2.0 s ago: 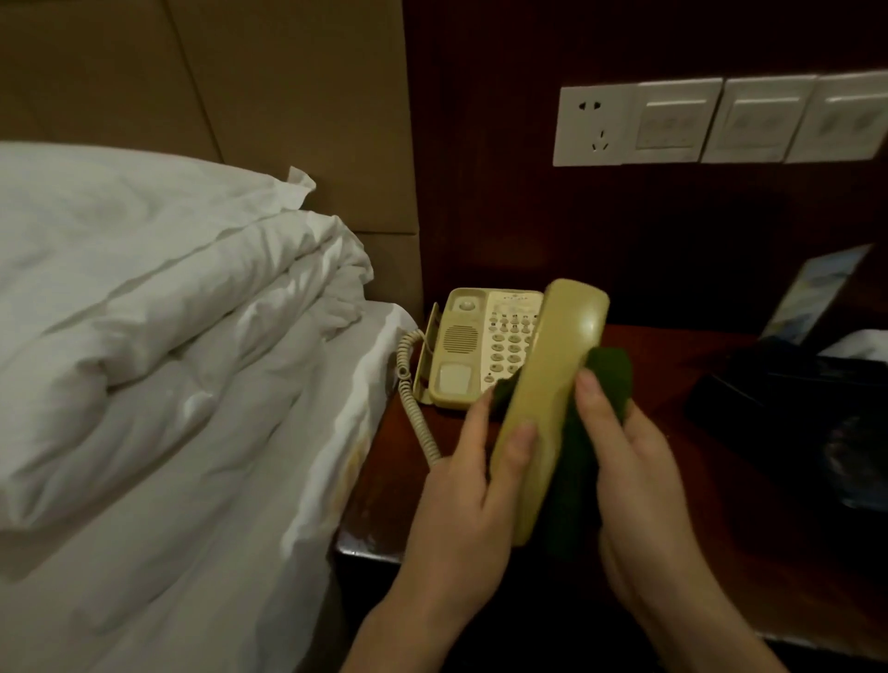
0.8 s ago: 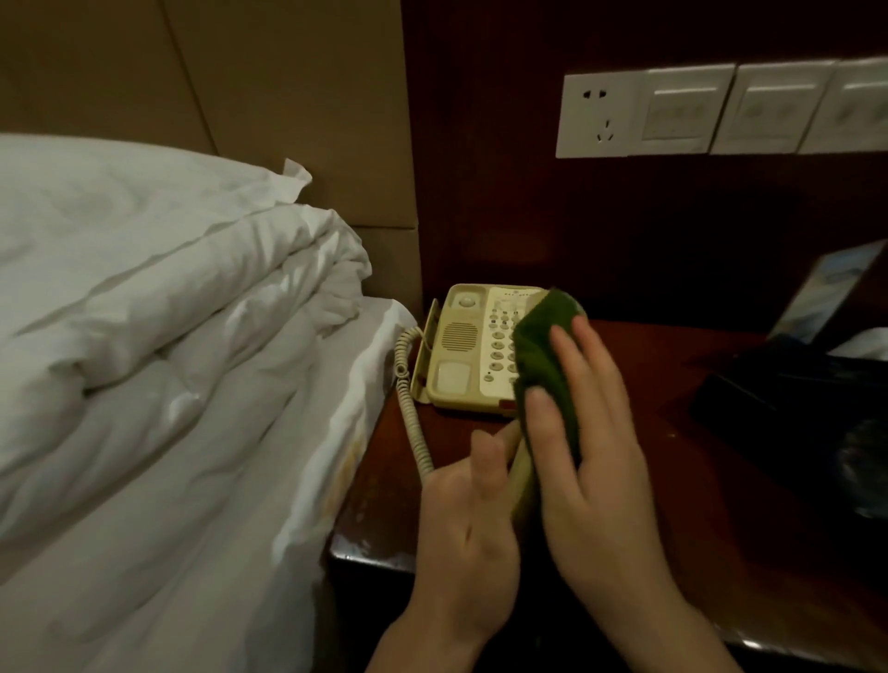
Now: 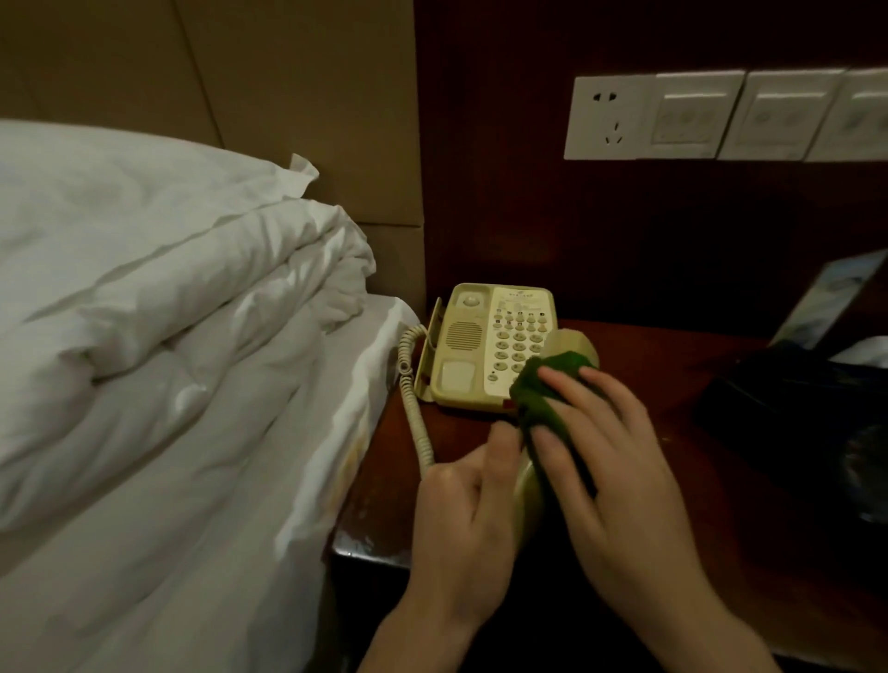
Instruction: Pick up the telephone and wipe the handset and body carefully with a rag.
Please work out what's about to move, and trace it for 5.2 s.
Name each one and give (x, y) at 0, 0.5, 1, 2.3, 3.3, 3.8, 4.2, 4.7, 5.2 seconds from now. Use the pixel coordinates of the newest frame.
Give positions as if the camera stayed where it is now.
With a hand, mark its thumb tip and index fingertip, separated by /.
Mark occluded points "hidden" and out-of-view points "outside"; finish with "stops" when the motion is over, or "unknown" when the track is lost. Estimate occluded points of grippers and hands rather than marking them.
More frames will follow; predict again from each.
beige telephone handset: (527, 472) (474, 334) (447, 353) (437, 355) (387, 372) (401, 346) (414, 349) (414, 351) (450, 376)
dark green rag: (545, 395) (477, 396) (459, 418) (484, 448) (493, 458) (438, 454) (473, 463) (487, 481) (605, 428)
left hand: (503, 417)/(550, 435) (450, 395)/(492, 384) (424, 387)/(481, 381) (416, 384)/(461, 363) (418, 394)/(434, 358) (416, 367)/(442, 381) (418, 377)/(448, 361) (416, 374)/(454, 382) (450, 376)/(491, 396)
right hand: (545, 425)/(528, 387) (472, 454)/(462, 391) (458, 487)/(440, 425) (477, 466)/(475, 406) (509, 467)/(492, 417) (455, 514)/(439, 439) (471, 487)/(466, 423) (493, 473)/(457, 438) (672, 362)/(634, 346)

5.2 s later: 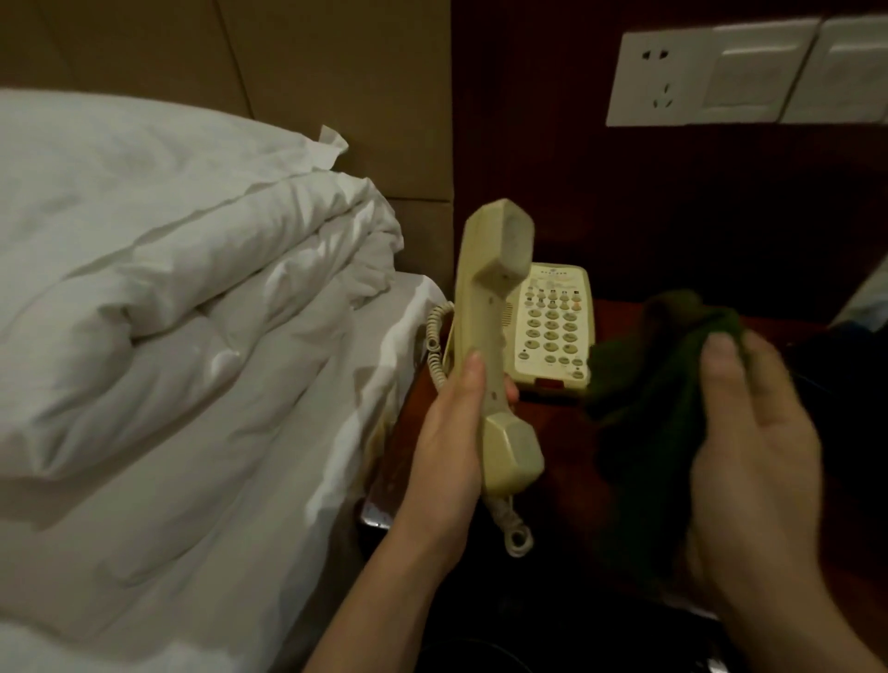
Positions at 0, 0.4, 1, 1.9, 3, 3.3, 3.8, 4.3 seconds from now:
beige telephone handset: (486, 347) (527, 455) (504, 353) (496, 364) (514, 434) (536, 429) (538, 434) (552, 437)
dark green rag: (655, 402) (519, 365) (543, 405) (555, 419) (585, 422) (736, 348) (610, 394) (632, 364)
left hand: (487, 346)/(527, 370) (508, 384)/(553, 393) (481, 371)/(499, 333) (480, 369)/(537, 379) (510, 377)/(555, 380) (535, 387)/(560, 370) (541, 397)/(561, 364) (549, 406)/(572, 363)
right hand: (736, 331)/(692, 314) (536, 398)/(517, 369) (548, 449)/(546, 364) (537, 435)/(537, 389) (563, 434)/(560, 389) (720, 323)/(770, 264) (582, 401)/(597, 344) (598, 368)/(631, 317)

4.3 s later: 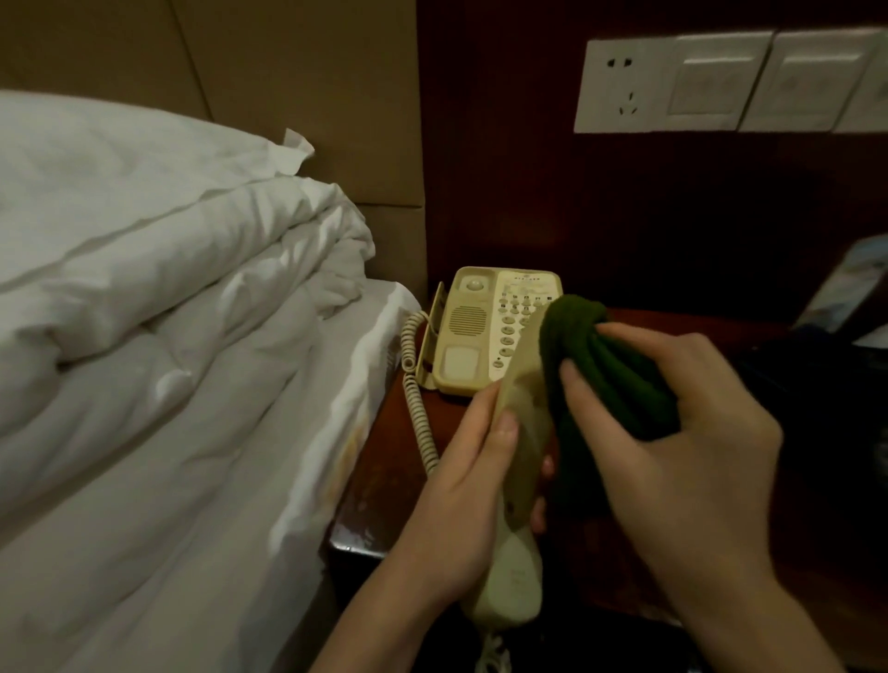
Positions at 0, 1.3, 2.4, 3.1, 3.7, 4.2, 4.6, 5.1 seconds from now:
beige telephone handset: (524, 451) (507, 423) (484, 468) (509, 471) (471, 424) (461, 390) (446, 420) (446, 431)
dark green rag: (604, 375) (560, 389) (554, 388) (551, 418) (550, 443) (508, 447) (485, 497) (492, 547)
left hand: (522, 419)/(543, 374) (533, 425)/(539, 375) (493, 396)/(504, 370) (474, 382)/(537, 400) (450, 376)/(477, 375) (461, 380)/(477, 370) (427, 366)/(468, 375) (412, 364)/(456, 369)
right hand: (569, 379)/(601, 326) (534, 407)/(549, 347) (528, 409)/(538, 347) (525, 431)/(536, 382) (528, 458)/(529, 409) (488, 467)/(494, 408) (470, 542)/(462, 472) (481, 601)/(458, 525)

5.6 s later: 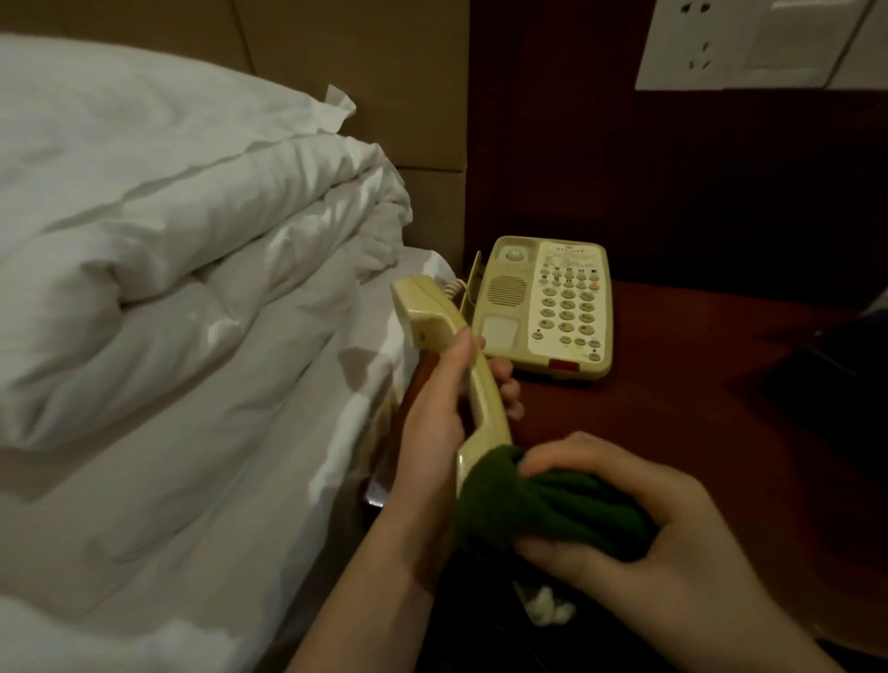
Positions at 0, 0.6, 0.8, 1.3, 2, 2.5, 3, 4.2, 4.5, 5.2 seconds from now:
beige telephone handset: (483, 395) (486, 396) (542, 427) (560, 397) (596, 416) (607, 422) (596, 322) (526, 429) (457, 394) (446, 353)
dark green rag: (541, 506) (552, 491) (604, 421) (622, 406) (653, 383) (709, 389) (636, 412) (596, 404) (658, 433) (637, 320)
beige telephone base with keypad: (542, 307) (542, 307) (542, 307) (542, 307) (542, 307) (542, 307) (542, 307) (542, 307) (542, 307) (535, 283)
left hand: (483, 328)/(497, 345) (472, 330)/(511, 346) (535, 351)/(599, 377) (554, 365)/(622, 388) (617, 415)/(636, 428) (628, 442)/(614, 381) (577, 393)/(612, 413) (496, 344)/(532, 360) (428, 321)/(465, 345) (479, 332)/(462, 320)
right hand: (505, 550)/(509, 476) (538, 523)/(529, 459) (590, 413)/(599, 366) (596, 404)/(631, 350) (625, 410)/(659, 331) (677, 380)/(708, 321) (611, 416)/(636, 360) (570, 396)/(578, 349) (637, 417)/(649, 372) (616, 330)/(655, 286)

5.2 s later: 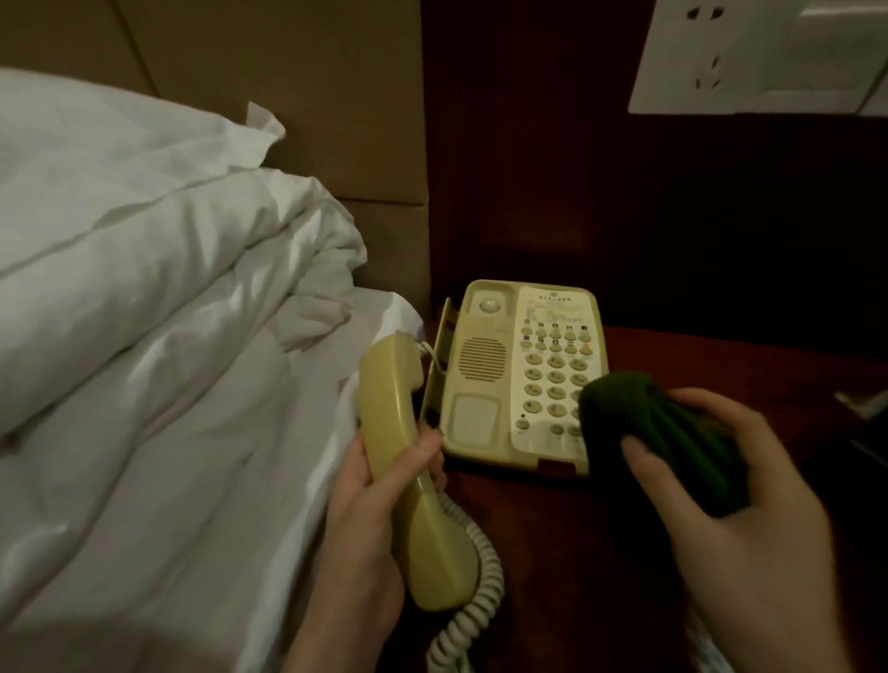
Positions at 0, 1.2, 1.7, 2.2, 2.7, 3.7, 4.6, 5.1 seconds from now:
beige telephone handset: (407, 472) (480, 582) (436, 551) (445, 539) (452, 535) (457, 540) (463, 533) (465, 536)
dark green rag: (655, 437) (751, 558) (613, 627) (572, 544) (557, 528) (623, 648) (607, 629) (634, 649)
beige telephone base with keypad: (519, 375) (620, 490) (630, 494) stops
left hand: (448, 449)/(428, 415) (549, 597)/(491, 512) (515, 551)/(433, 463) (523, 552)/(456, 475) (521, 550)/(458, 471) (528, 555)/(454, 470) stops
right hand: (627, 450)/(676, 391) (795, 528)/(771, 511) (577, 611)/(595, 514) (569, 541)/(579, 462) (564, 515)/(563, 445) outside/(600, 659) (587, 651)/(569, 592) outside/(584, 617)

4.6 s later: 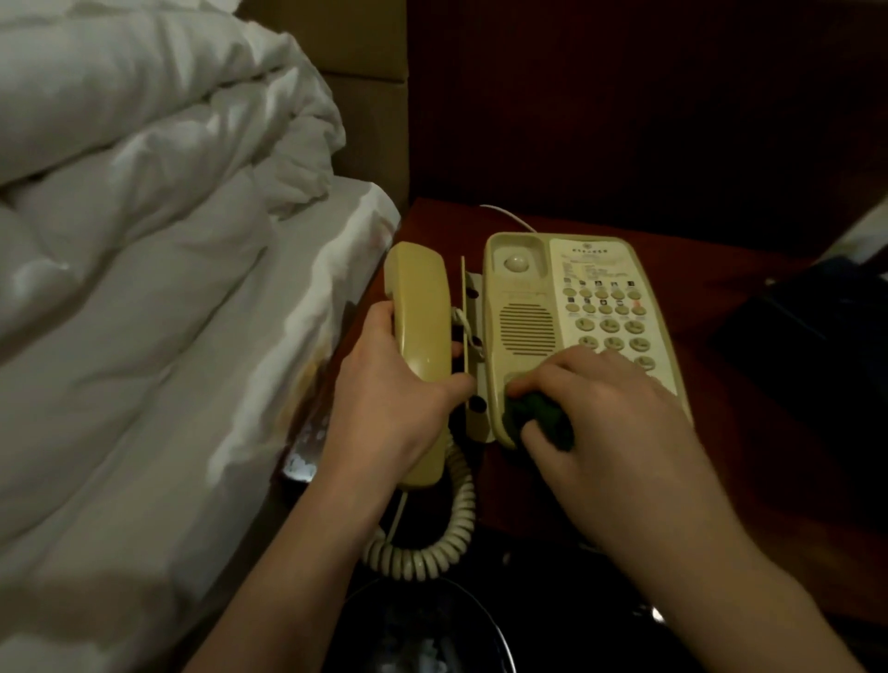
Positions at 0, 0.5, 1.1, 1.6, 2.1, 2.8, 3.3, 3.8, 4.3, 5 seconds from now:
beige telephone handset: (425, 361) (427, 361) (434, 359) (441, 350) (437, 350) (422, 353) (430, 353) (431, 350) (436, 343) (435, 340)
dark green rag: (538, 419) (557, 426) (541, 425) (551, 402) (555, 413) (513, 352) (520, 315) (514, 315) (519, 330) (527, 290)
left hand: (477, 379)/(422, 307) (482, 376)/(421, 302) (485, 380)/(433, 304) (478, 373)/(439, 299) (470, 377)/(434, 298) (478, 362)/(425, 303) (472, 366)/(424, 297) (473, 362)/(423, 293) (475, 357)/(433, 286) (473, 354)/(436, 290)
right hand: (520, 433)/(510, 396) (538, 445)/(520, 407) (516, 439)/(508, 416) (548, 469)/(527, 427) (541, 448)/(526, 416) (501, 350)/(494, 308) (516, 289)/(508, 255) (512, 281)/(503, 248) (511, 304)/(500, 270) (520, 263)/(508, 236)

